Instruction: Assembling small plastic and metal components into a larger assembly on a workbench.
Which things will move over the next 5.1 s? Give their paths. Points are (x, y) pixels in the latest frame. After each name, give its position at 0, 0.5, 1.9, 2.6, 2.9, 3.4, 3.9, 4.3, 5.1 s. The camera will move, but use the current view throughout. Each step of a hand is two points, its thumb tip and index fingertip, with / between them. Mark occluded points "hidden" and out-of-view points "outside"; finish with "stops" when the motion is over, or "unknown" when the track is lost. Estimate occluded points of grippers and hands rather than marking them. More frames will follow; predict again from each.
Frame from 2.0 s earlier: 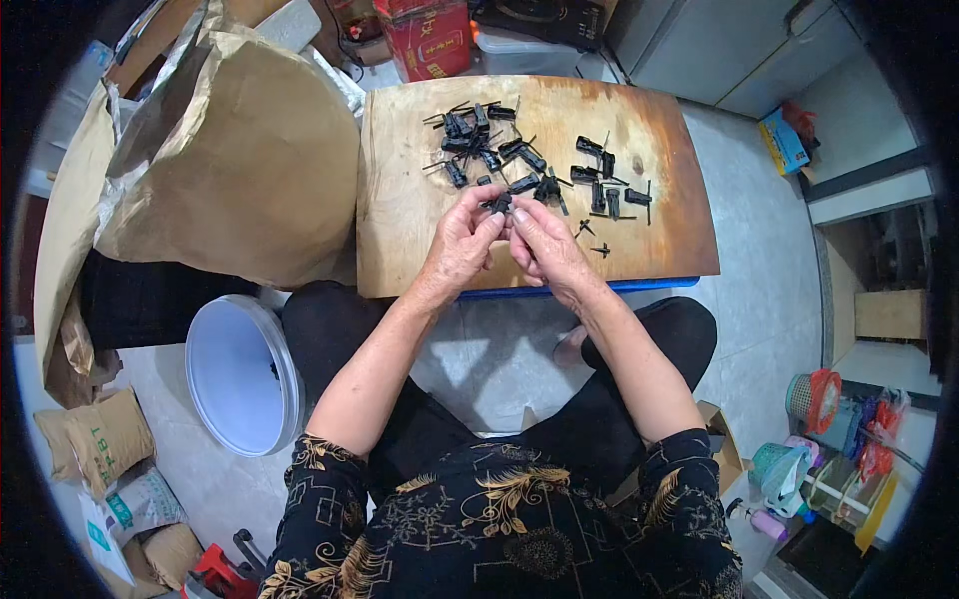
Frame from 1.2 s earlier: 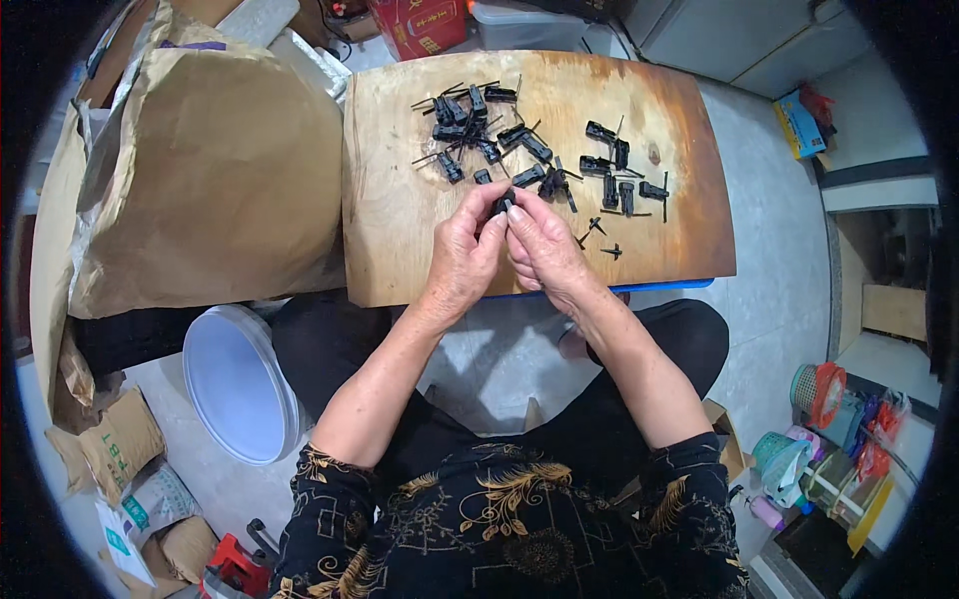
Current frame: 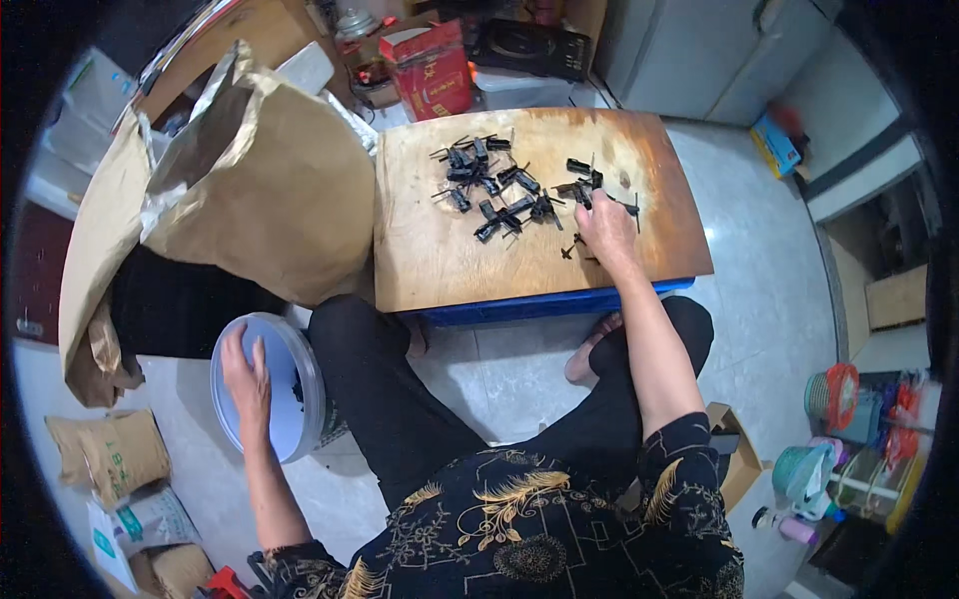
black plastic housing with pin: (581, 195) (509, 232) (501, 217) (498, 220) (488, 197) (500, 214) (516, 228) (509, 211) (512, 210)
left hand: (254, 341)/(242, 325) (499, 205)/(522, 219) (509, 232)/(506, 210) (506, 234)/(498, 211) (501, 212)/(489, 192) (494, 211)/(504, 195) (522, 237)/(531, 216) (508, 224)/(512, 201) (512, 224)/(517, 203)
right hand: (582, 209)/(596, 205) (541, 239)/(521, 213) (514, 223)/(512, 233) (510, 225)/(509, 230) (507, 207)/(500, 212) (524, 211)/(518, 211) (521, 225)/(516, 226) (527, 209)/(513, 220) (519, 218)/(511, 215)

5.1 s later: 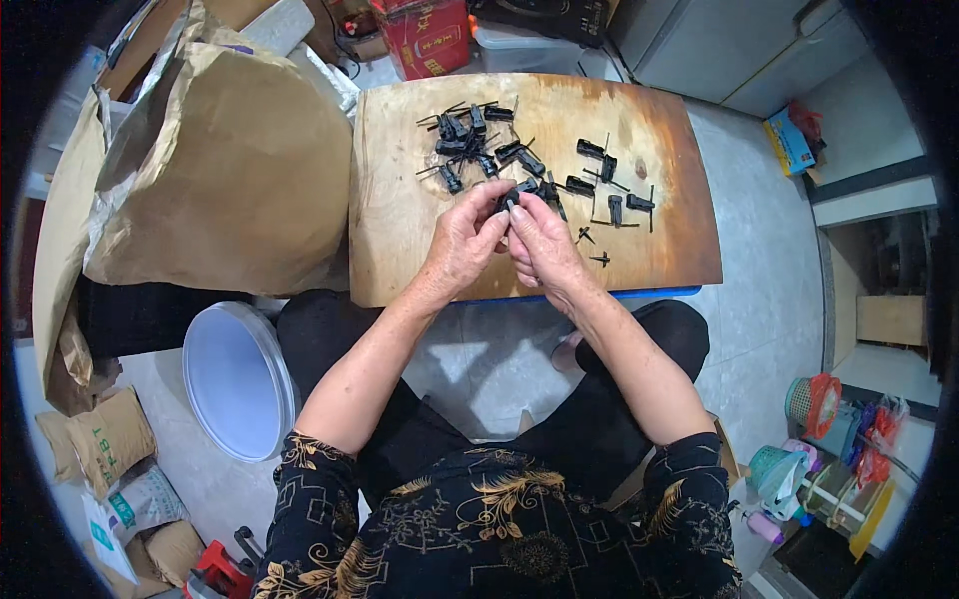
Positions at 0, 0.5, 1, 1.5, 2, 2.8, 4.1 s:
black plastic housing with pin: (508, 202) (494, 208) (473, 233) (496, 270) hidden hidden (470, 260)
black plastic housing with pin: (616, 210) (616, 210) (616, 210) (546, 208) (511, 198) (513, 209) (507, 218)
left hand: (506, 216)/(514, 191) (494, 219)/(501, 188) (476, 198)/(479, 207) (527, 224)/(533, 212) (505, 213)/(499, 191) (518, 228)/(515, 198) (501, 223)/(507, 196)
right hand: (515, 211)/(505, 204) (505, 214)/(492, 211) (635, 231)/(632, 222) (561, 235)/(564, 229) (520, 238)/(514, 226) (521, 213)/(511, 204) (534, 219)/(526, 217)

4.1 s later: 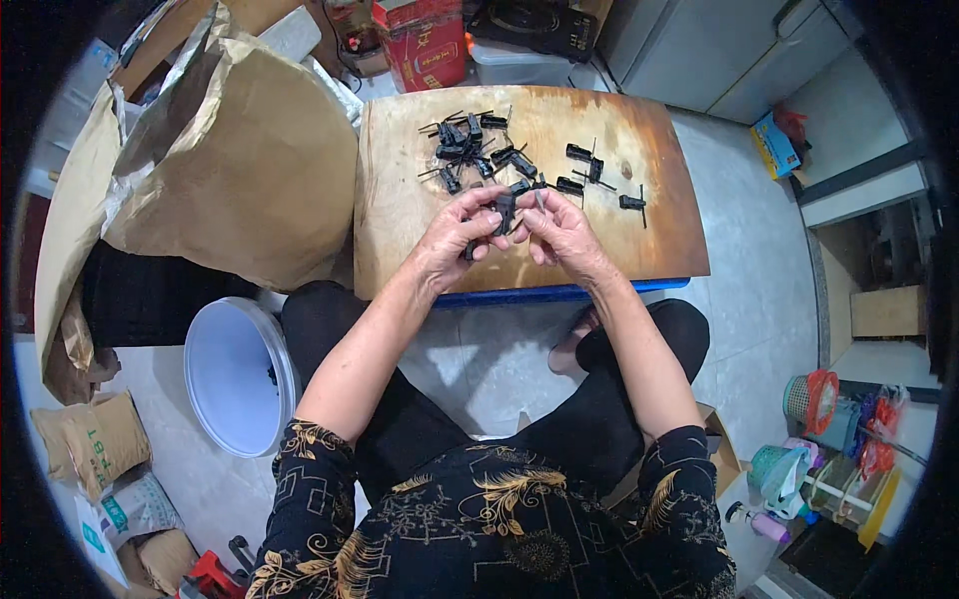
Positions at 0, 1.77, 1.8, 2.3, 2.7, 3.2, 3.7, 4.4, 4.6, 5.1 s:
black plastic housing with pin: (503, 211) (483, 208) (474, 198) (212, 360) hidden hidden hidden hidden hidden hidden
black plastic housing with pin: (631, 202) (631, 202) (631, 202) (631, 202) (623, 185) (498, 210) (493, 213) (497, 178) stops
left hand: (498, 214)/(503, 192) (485, 213)/(481, 197) (479, 210)/(475, 193) (216, 361)/(209, 348) (226, 373)/(218, 354) (513, 241)/(487, 169) (498, 241)/(503, 192) (495, 198)/(496, 176) stops
right hand: (528, 211)/(520, 210) (512, 207)/(510, 204) (516, 204)/(515, 198) (646, 212)/(657, 214) (627, 205)/(627, 210) (511, 231)/(515, 226) (512, 218)/(513, 224) (523, 186)/(503, 200) (518, 187)/(498, 192) (507, 196)/(494, 194)

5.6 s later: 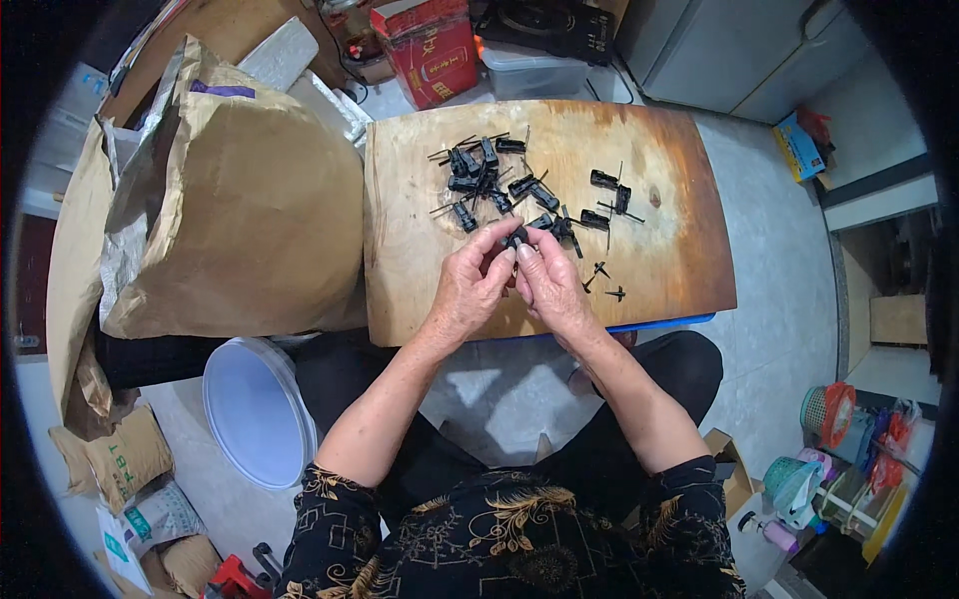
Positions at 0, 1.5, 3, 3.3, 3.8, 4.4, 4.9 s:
black plastic housing with pin: (515, 240) (525, 299) (487, 270) hidden hidden hidden hidden
black plastic housing with pin: (595, 220) (595, 220) (595, 220) (608, 205) (517, 267) (506, 259) (510, 265)
left hand: (512, 254)/(519, 227) (519, 291)/(528, 257) (489, 229)/(489, 248) (505, 251)/(509, 255) (524, 283)/(519, 227) (519, 272)/(515, 238) (528, 276)/(521, 253)
right hand: (524, 246)/(513, 234) (531, 269)/(531, 275) (599, 230)/(615, 225) (611, 220)/(620, 220) (530, 276)/(538, 281) (539, 254)/(525, 271) (532, 269)/(527, 281)

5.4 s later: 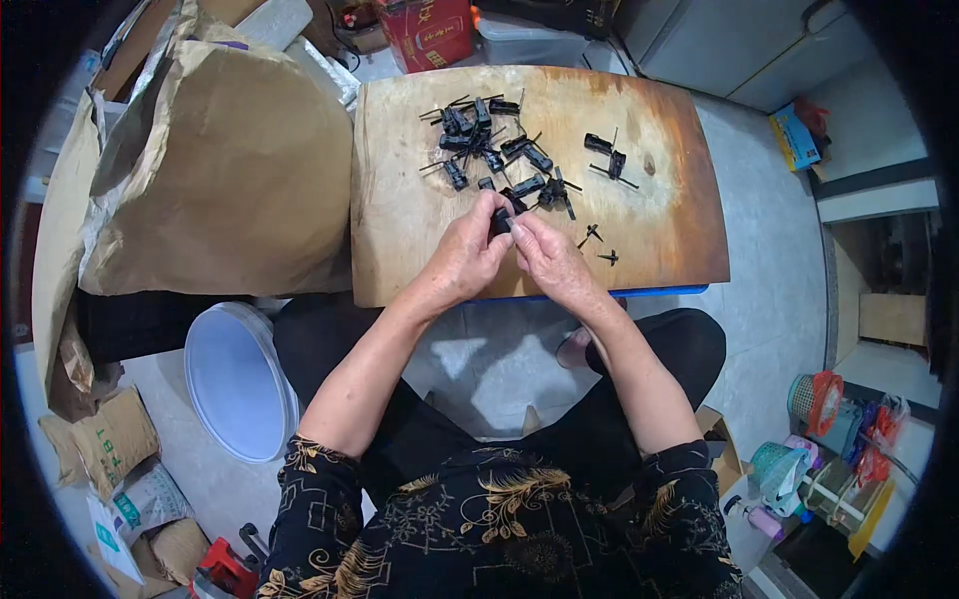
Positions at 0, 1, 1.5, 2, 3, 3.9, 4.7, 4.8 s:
black plastic housing with pin: (501, 220) (508, 250) (518, 233) (512, 210) (266, 273) hidden hidden hidden
black plastic housing with pin: (616, 165) (616, 165) (616, 165) (616, 165) (616, 165) (527, 219) (510, 220) (507, 222)
left hand: (510, 239)/(505, 212) (506, 238)/(529, 217) (516, 240)/(528, 211) (511, 220)/(515, 195) (270, 289)/(264, 255) (507, 234)/(503, 184) (520, 241)/(511, 219) (519, 243)/(508, 221)
right hand: (515, 227)/(511, 241) (519, 233)/(510, 222) (524, 213)/(515, 216) (522, 218)/(510, 215) (625, 189)/(632, 176) (520, 252)/(517, 250) (523, 233)/(516, 241) (520, 237)/(515, 244)

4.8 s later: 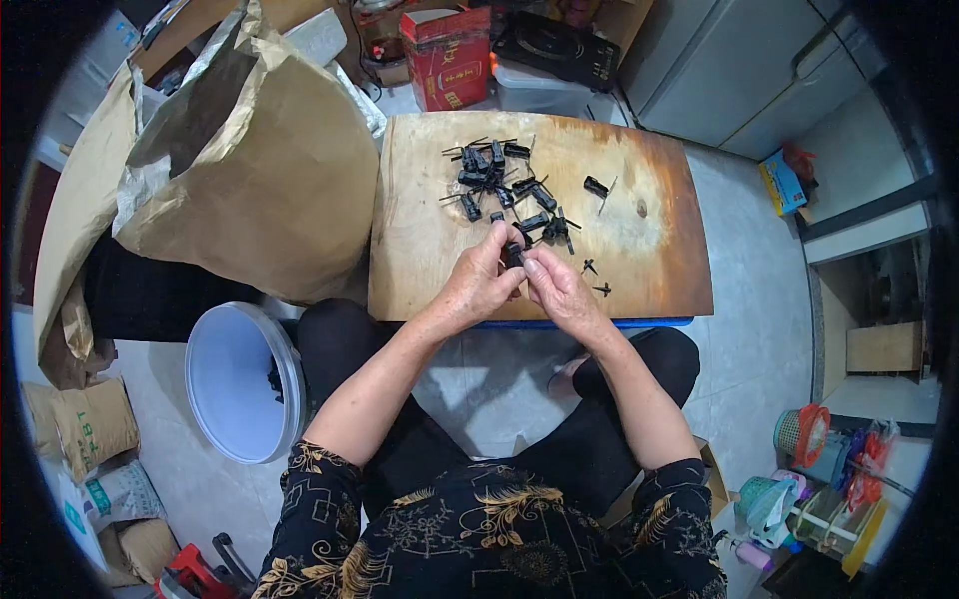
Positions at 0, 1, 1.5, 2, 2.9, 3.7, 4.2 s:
black plastic housing with pin: (512, 255) (514, 252) (530, 265) (520, 244) (511, 259) hidden hidden
black plastic housing with pin: (596, 187) (596, 187) (596, 187) (596, 187) (596, 187) (595, 195) (550, 261)
left hand: (526, 269)/(518, 249) (516, 255)/(530, 232) (537, 286)/(550, 257) (525, 260)/(530, 232) (516, 268)/(522, 234) (517, 264)/(522, 259) (554, 294)/(532, 228)
right hand: (528, 263)/(522, 270) (540, 255)/(534, 249) (536, 266)/(532, 258) (536, 256)/(520, 249) (529, 258)/(518, 250) (600, 200)/(607, 200) (555, 248)/(555, 260)

